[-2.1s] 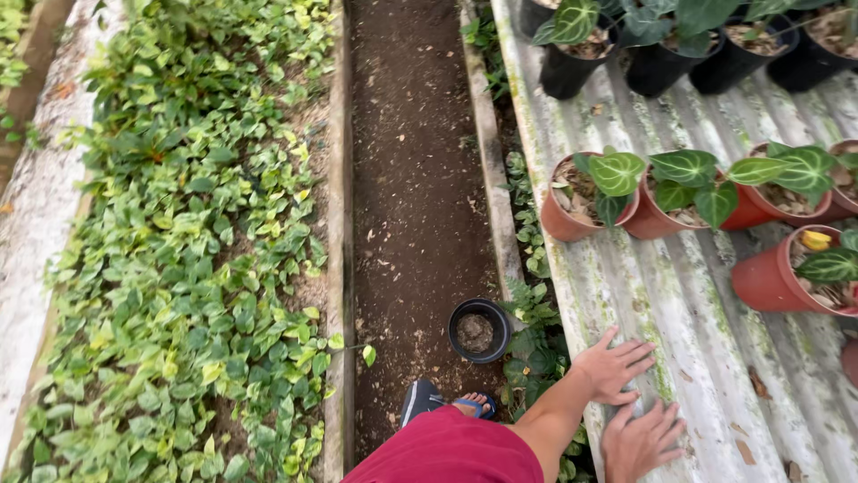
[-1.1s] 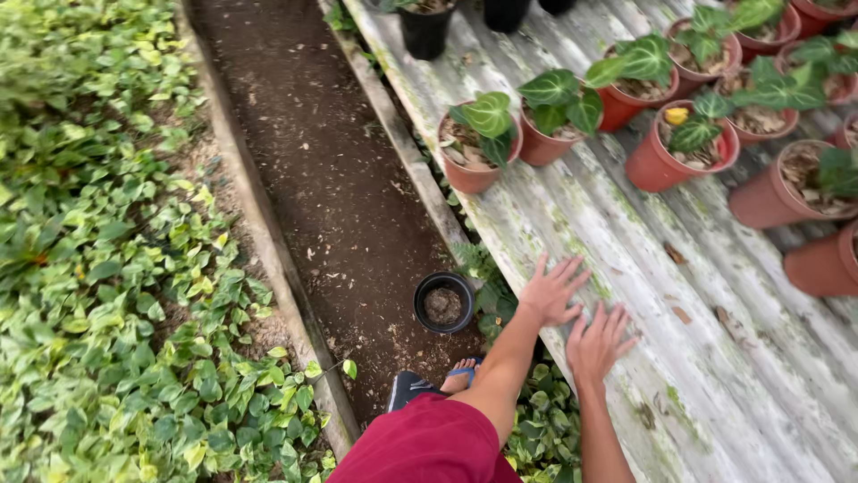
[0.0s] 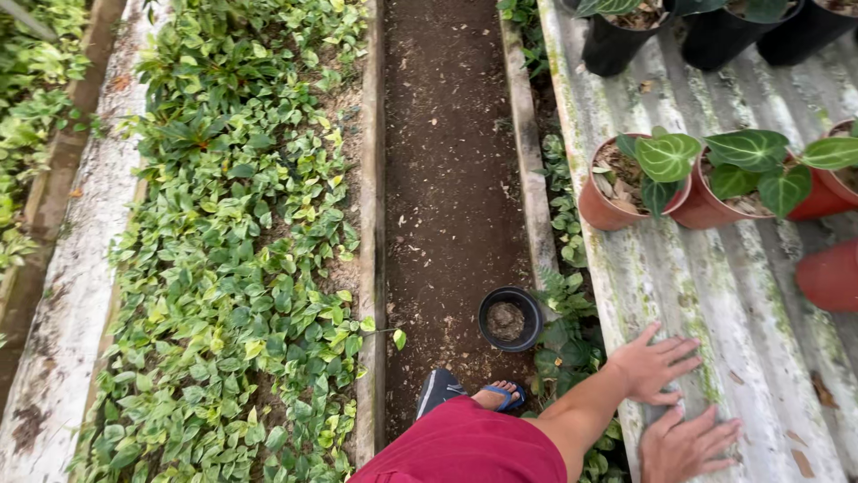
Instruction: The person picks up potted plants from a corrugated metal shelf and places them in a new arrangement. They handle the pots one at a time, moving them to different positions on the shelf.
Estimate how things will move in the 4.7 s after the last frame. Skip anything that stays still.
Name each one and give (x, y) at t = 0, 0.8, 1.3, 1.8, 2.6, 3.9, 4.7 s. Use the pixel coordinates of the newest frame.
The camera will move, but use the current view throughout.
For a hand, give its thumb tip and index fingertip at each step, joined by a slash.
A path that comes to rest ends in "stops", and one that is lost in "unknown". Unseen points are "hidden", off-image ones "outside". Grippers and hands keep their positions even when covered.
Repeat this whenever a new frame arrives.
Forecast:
left hand: (681, 398)/(700, 357) (681, 401)/(702, 359) (684, 403)/(705, 362) (685, 403)/(705, 363) (678, 396)/(698, 357) (638, 385)/(654, 342) (698, 421)/(709, 389)
right hand: (677, 405)/(715, 404) (678, 404)/(714, 407) (682, 408)/(721, 412) (682, 408)/(721, 412) (670, 406)/(715, 405) outside (688, 389)/(716, 375)

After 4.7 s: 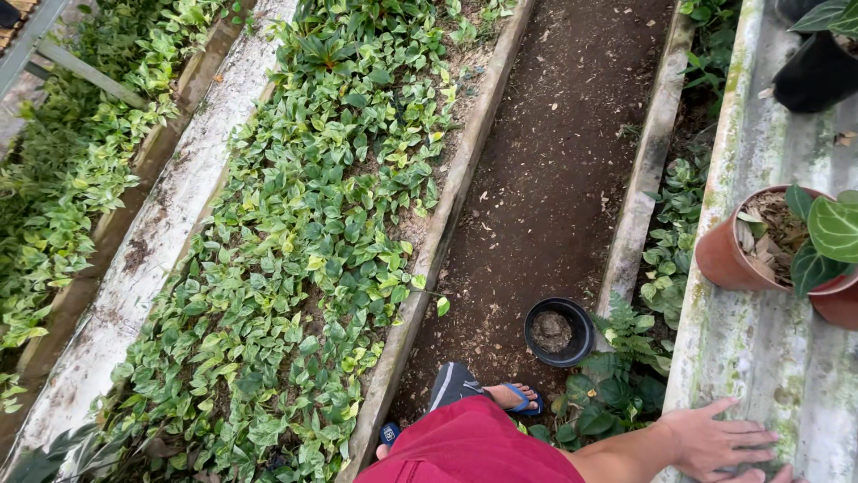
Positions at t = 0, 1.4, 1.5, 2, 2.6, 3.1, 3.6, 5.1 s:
terracotta-colored pot with light green veined leaf: (771, 241) (771, 241) (771, 241) (771, 241) (771, 241) (771, 241) (771, 241) outside
left hand: (743, 475)/(771, 450) (714, 448)/(761, 425) (715, 449)/(756, 424) (713, 438)/(756, 412) (725, 438)/(763, 411) (734, 443)/(771, 417) (729, 428)/(771, 396) (739, 446)/(750, 418)
right hand: (745, 439)/(787, 438) (730, 449)/(773, 444) (732, 446)/(776, 441) (730, 431)/(774, 428) outside outside (795, 253)/(778, 255) outside

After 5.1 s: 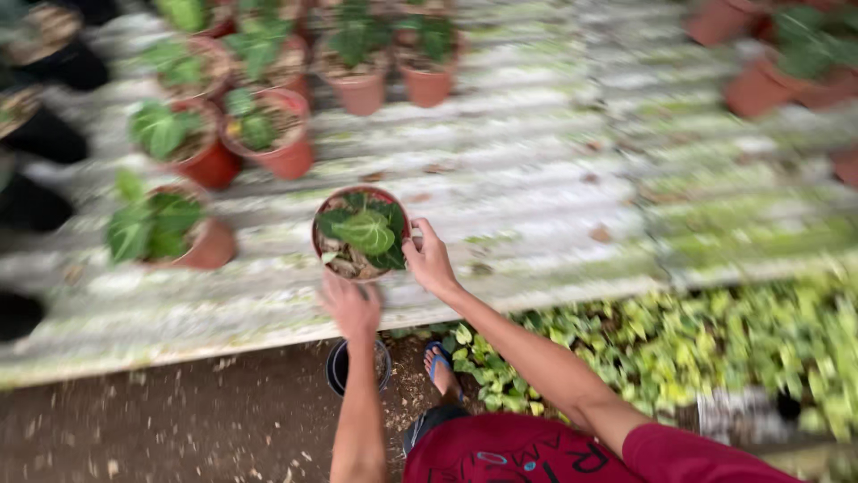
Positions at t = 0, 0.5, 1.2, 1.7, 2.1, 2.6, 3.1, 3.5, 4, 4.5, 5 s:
terracotta-colored pot with light green veined leaf: (362, 233) (582, 233) (739, 260) (827, 194) (845, 169) (852, 186) (830, 180) stops
terracotta-colored pot with dark green leaves: (429, 62) (429, 62) (429, 62) (429, 62) (429, 62) (429, 62) (429, 62) (429, 62) (429, 62) (435, 79) (547, 183)
left hand: (370, 282)/(348, 280) (539, 238)/(535, 222) (591, 273)/(577, 248) (602, 285)/(590, 250) (607, 285)/(598, 250) unknown
right hand: (407, 241)/(407, 231) (612, 260)/(621, 246) (763, 304)/(764, 281) (855, 218)/(854, 204) outside outside outside/(851, 191) (727, 212)/(720, 208) (487, 132)/(485, 135) (452, 77)/(444, 92) (593, 201)/(596, 192)

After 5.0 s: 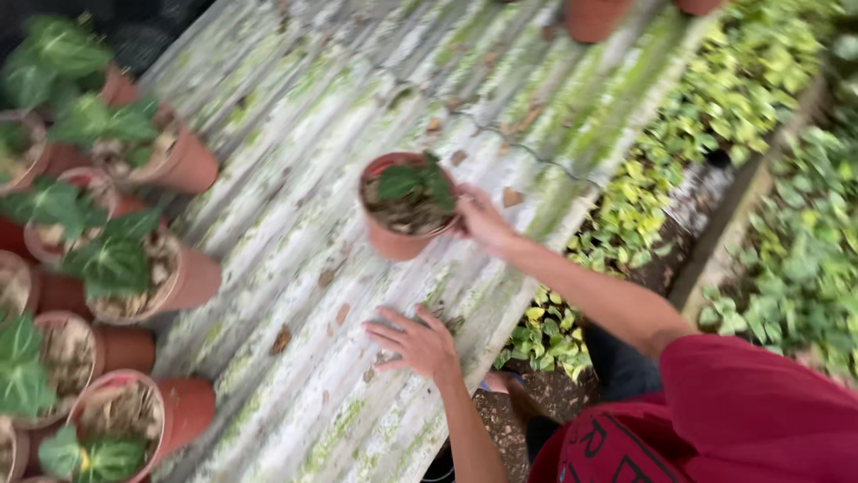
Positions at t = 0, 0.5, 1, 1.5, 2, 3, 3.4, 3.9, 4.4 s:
terracotta-colored pot with dark green leaves: (406, 204) (697, 61) (697, 46) (690, 38) (606, 48) stops
left hand: (417, 306)/(376, 309) (412, 314)/(368, 314) (412, 318)/(371, 316) (403, 320)/(367, 319) (406, 320)/(366, 316) (438, 305)/(390, 307) (436, 304)/(390, 306) (367, 259)/(330, 259) (348, 230)/(304, 231)
right hand: (457, 198)/(451, 186) (717, 72)/(720, 77) (721, 41)/(712, 48) (720, 24)/(709, 36) (565, 228)/(554, 216) (498, 271)/(498, 245) (498, 266)/(495, 244) (419, 227)/(410, 215) (230, 193)/(227, 185)

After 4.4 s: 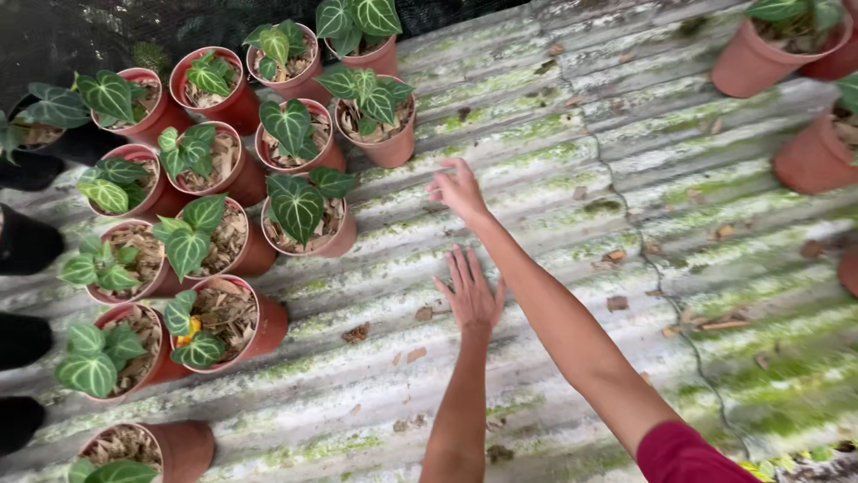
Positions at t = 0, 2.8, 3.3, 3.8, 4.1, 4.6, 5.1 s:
pinkish pot with large veined leaves: (362, 43) (362, 43) (387, 39) (480, 24) (606, 20) (624, 21) hidden
left hand: (501, 282)/(466, 252) (506, 273)/(476, 244) (497, 264)/(464, 234) (486, 273)/(456, 245) (493, 270)/(462, 242) (491, 272)/(460, 244) (494, 261)/(459, 234)

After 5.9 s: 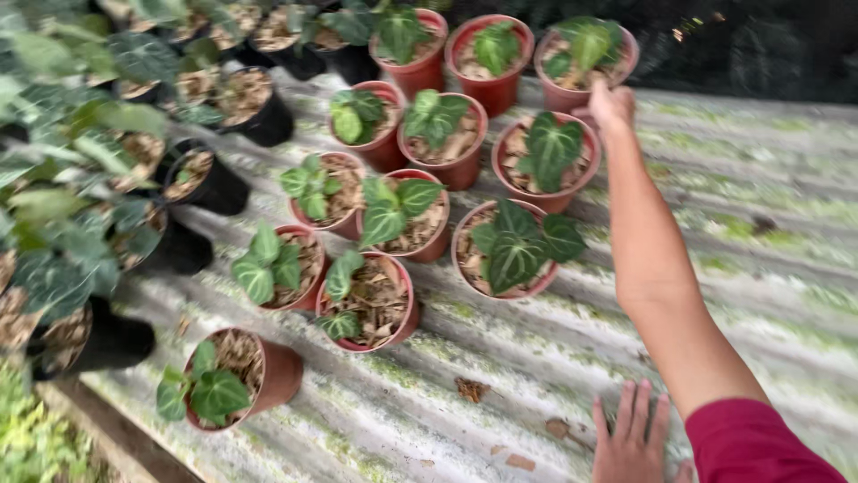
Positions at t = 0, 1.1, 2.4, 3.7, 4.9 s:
pinkish pot with small pale green leaves: (585, 63) outside outside hidden hidden
reddish pot with heart-shaped veined leaf: (546, 158) (546, 158) (534, 155) hidden outside
pinkish pot with dark heart-shaped leaves: (507, 250) (507, 250) (507, 250) (507, 250) (673, 279)
left hand: (683, 457)/(654, 391) (673, 436)/(647, 380) (665, 444)/(639, 383) (660, 439)/(640, 382) (669, 442)/(648, 384)
right hand: (599, 73)/(592, 88) outside (563, 171)/(549, 178) unknown

